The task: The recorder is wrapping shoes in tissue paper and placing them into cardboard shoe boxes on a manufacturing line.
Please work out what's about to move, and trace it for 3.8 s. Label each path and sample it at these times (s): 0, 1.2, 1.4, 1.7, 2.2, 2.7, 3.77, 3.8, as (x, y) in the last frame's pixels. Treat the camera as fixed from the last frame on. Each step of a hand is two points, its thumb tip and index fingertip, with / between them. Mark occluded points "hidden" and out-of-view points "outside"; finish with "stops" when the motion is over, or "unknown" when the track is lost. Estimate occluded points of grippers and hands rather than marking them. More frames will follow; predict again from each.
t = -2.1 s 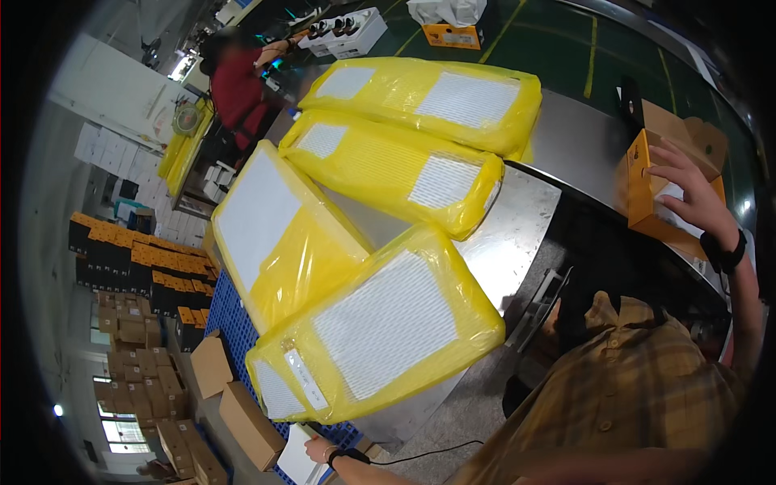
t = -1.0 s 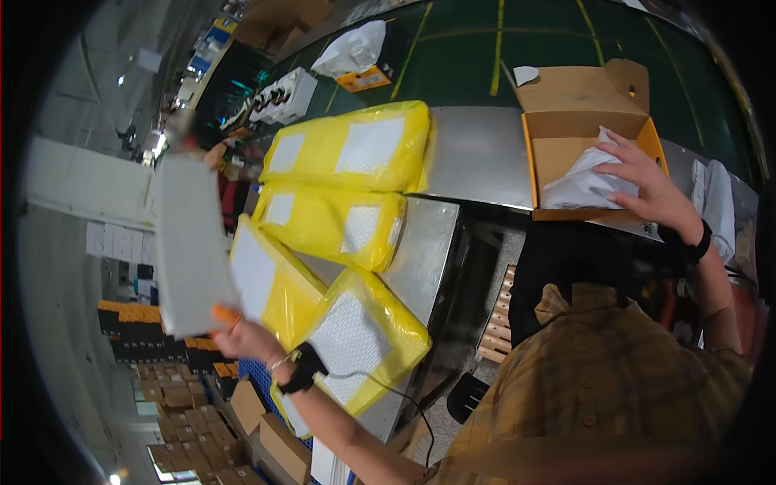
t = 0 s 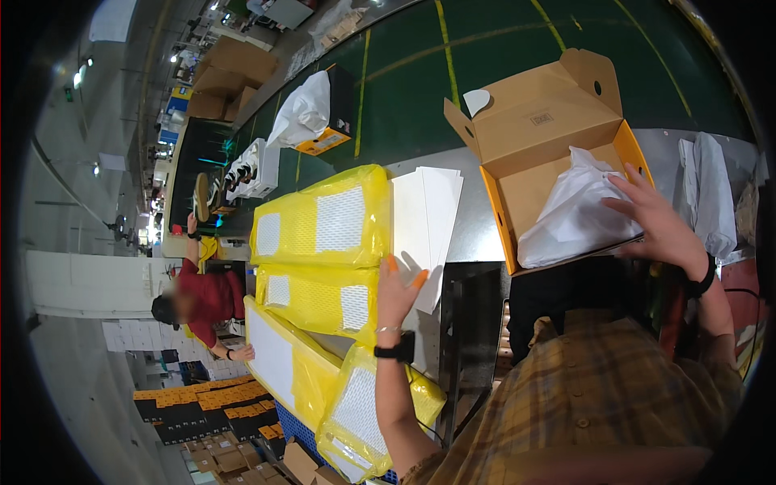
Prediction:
tissue-wrapped shoe: (708, 194) (708, 194) (708, 194) (703, 192) (699, 130) (570, 123) (538, 178) (538, 177)
white card divider: hidden (631, 176) (624, 168) (606, 180) (692, 213) stops
left hand: (423, 276)/(392, 257) (542, 235)/(566, 210) (543, 229)/(562, 204) (543, 222)/(554, 205) (625, 194)/(587, 113) (527, 194)/(541, 129) (525, 249)/(520, 210) (525, 246)/(521, 207)
right hand: (628, 249)/(613, 208) (667, 227)/(664, 179) (710, 198)/(717, 162) (700, 200)/(724, 161) (719, 154)/(714, 111) (582, 220)/(569, 185) (568, 183)/(573, 150) (569, 180)/(573, 150)

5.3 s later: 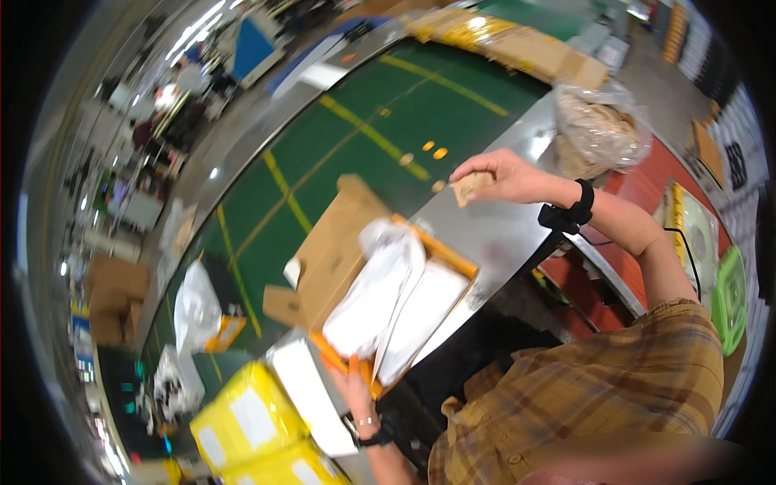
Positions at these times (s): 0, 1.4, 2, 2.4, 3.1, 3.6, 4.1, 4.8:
black and orange shoe box: (373, 289) (367, 313) (364, 314) (390, 331) (373, 340) (359, 330) (327, 298) (317, 327)
tissue-wrapped shoe: (422, 315) (404, 330) (400, 332) hidden hidden hidden hidden hidden
left hand: (353, 356)/(326, 347) (319, 387)/(310, 379) (316, 382)/(307, 376) (359, 411)/(347, 399) (381, 373)/(348, 356) (349, 381)/(328, 368) (292, 306)/(286, 329) (283, 344)/(265, 337)
right hand: (472, 192)/(455, 174) (410, 243)/(374, 213) (406, 232)/(381, 216) (474, 282)/(446, 248) (435, 297)/(405, 261) (460, 179)/(409, 187) (378, 178)/(368, 180) (383, 188)/(365, 203)

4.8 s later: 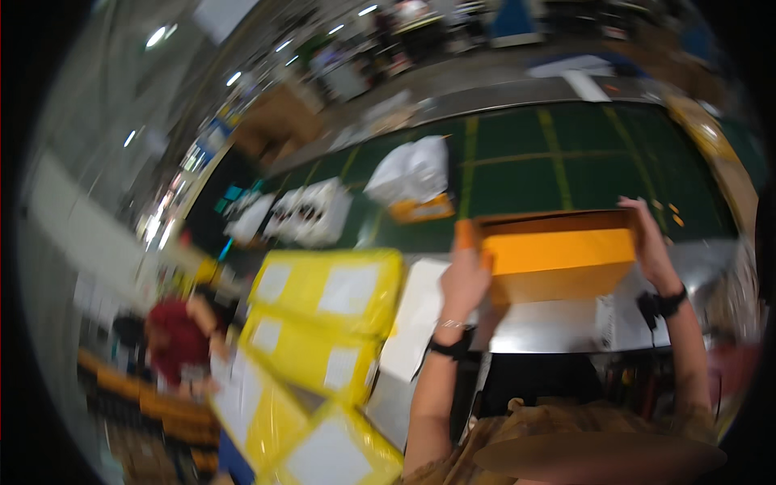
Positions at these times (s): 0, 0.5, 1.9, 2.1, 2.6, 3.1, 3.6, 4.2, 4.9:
black and orange shoe box: (558, 255) (560, 279) (739, 244) hidden (755, 191) stops
black and orange shoe box: (424, 196) (424, 196) (424, 196) (424, 196) (424, 196) (424, 196) (466, 201) (542, 281) (526, 273)
tissue-wrapped shoe: (392, 173) (392, 173) (392, 173) (392, 173) (392, 173) (392, 173) (435, 163) (506, 271) (636, 276)
tissue-wrapped shoe: (426, 169) (426, 169) (426, 169) (426, 169) (426, 169) (426, 169) (474, 165) (555, 281) (667, 265)
left hand: (485, 251)/(471, 236) (499, 300)/(493, 284) (518, 329)/(522, 320) (526, 343)/(529, 335) (525, 347)/(526, 340) (433, 205)/(441, 212) (433, 186)/(460, 194) (487, 354)/(494, 347) (625, 312)/(623, 275)
right hand: (640, 208)/(622, 207) (640, 259)/(631, 242) unknown

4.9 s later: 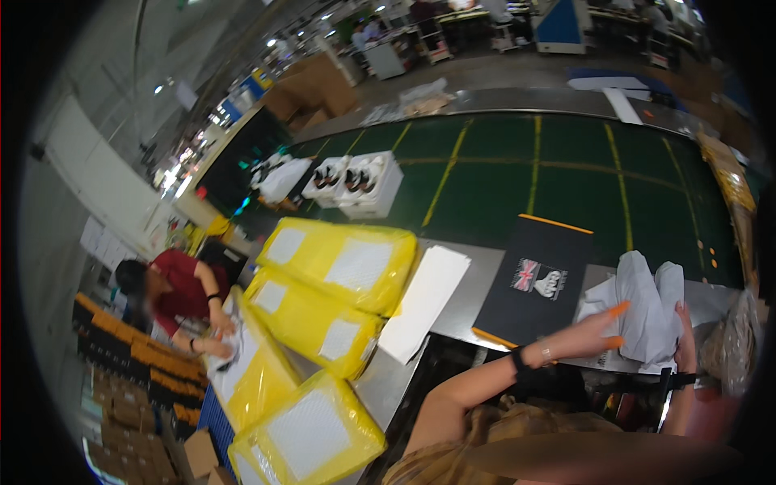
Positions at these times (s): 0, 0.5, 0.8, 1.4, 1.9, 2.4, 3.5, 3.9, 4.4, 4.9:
black and orange shoe box: (535, 283) (567, 291) (540, 299) (612, 284) (559, 161) (579, 176) (527, 271) stops
tissue-wrapped shoe: (637, 308) (645, 301) (645, 301) (645, 301) (645, 301) (645, 301) (604, 268) (536, 315) (527, 301) (538, 323)
tissue-wrapped shoe: (669, 303) (669, 325) stops
left hand: (619, 340)/(625, 304) (514, 303)/(518, 293) (482, 289)/(483, 272) (509, 255)/(491, 268) (495, 184)/(492, 169) (503, 203)/(505, 187) (472, 336)/(484, 354) (476, 365)/(485, 346) (404, 332)/(392, 331) (487, 310)/(488, 307)
right hand: (684, 305)/(678, 301) (563, 330)/(582, 297) (568, 349)/(573, 311) (701, 242)/(685, 220) (703, 226)/(698, 215) (656, 233)/(657, 209) (612, 296)/(622, 235) (550, 327)/(535, 302) (564, 343)/(533, 304) (556, 363)/(541, 327)

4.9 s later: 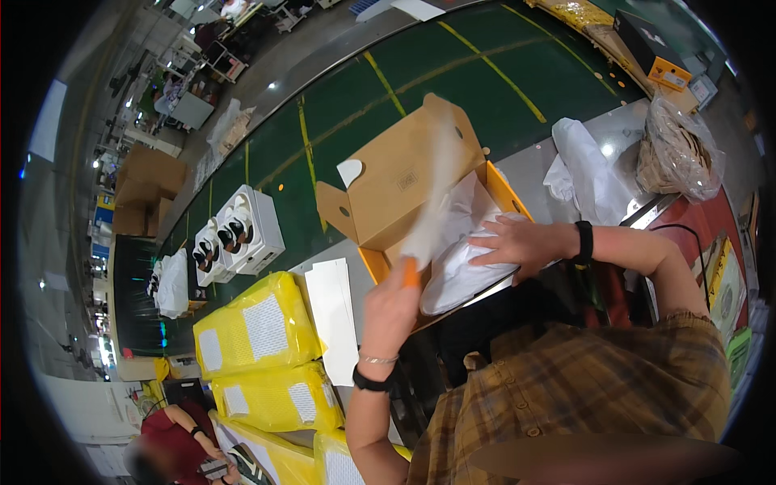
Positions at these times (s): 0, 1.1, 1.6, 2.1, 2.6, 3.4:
tissue-wrapped shoe: (589, 170) (561, 158) (383, 208) (422, 235) (419, 241) (419, 241)
white card divider: (434, 200) (459, 233) stops
left hand: (414, 286)/(413, 284) (461, 255)/(429, 199) (386, 269)/(358, 208) (393, 295)/(395, 245) (395, 282)/(365, 268) (388, 292)/(358, 269)
right hand: (515, 276)/(476, 260) (578, 137)/(571, 111) (448, 271)/(436, 242) (537, 209)/(526, 191) (685, 143)/(685, 142) (567, 128)/(555, 132)

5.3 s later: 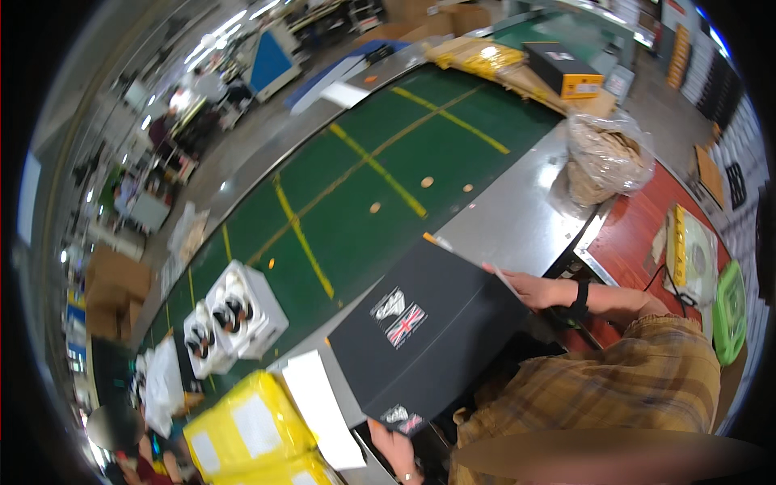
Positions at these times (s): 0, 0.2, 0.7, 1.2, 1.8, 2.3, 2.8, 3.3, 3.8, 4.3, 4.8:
black and orange shoe box: (422, 333) (420, 339) (421, 333) (415, 307) (408, 294) (409, 300) (418, 296) (429, 292) (451, 312) (485, 276) (567, 48)
left hand: (385, 422)/(382, 414) (340, 418)/(329, 404) (383, 396)/(365, 391) (360, 369)/(337, 353) (338, 329)/(323, 348) (324, 318)/(316, 343) (340, 355)/(342, 368) (373, 362)/(367, 357) (393, 372)/(365, 353) (415, 353)/(396, 334) (413, 364)/(408, 355)
right hand: (498, 295)/(481, 271) (492, 248)/(478, 233) (465, 292)/(449, 268) (452, 229)/(425, 203) (434, 221)/(419, 200) (449, 229)/(432, 207) (461, 226)/(445, 205) (501, 237)/(490, 230) (505, 226)/(489, 245) (541, 226)/(528, 232) (615, 60)/(611, 59)

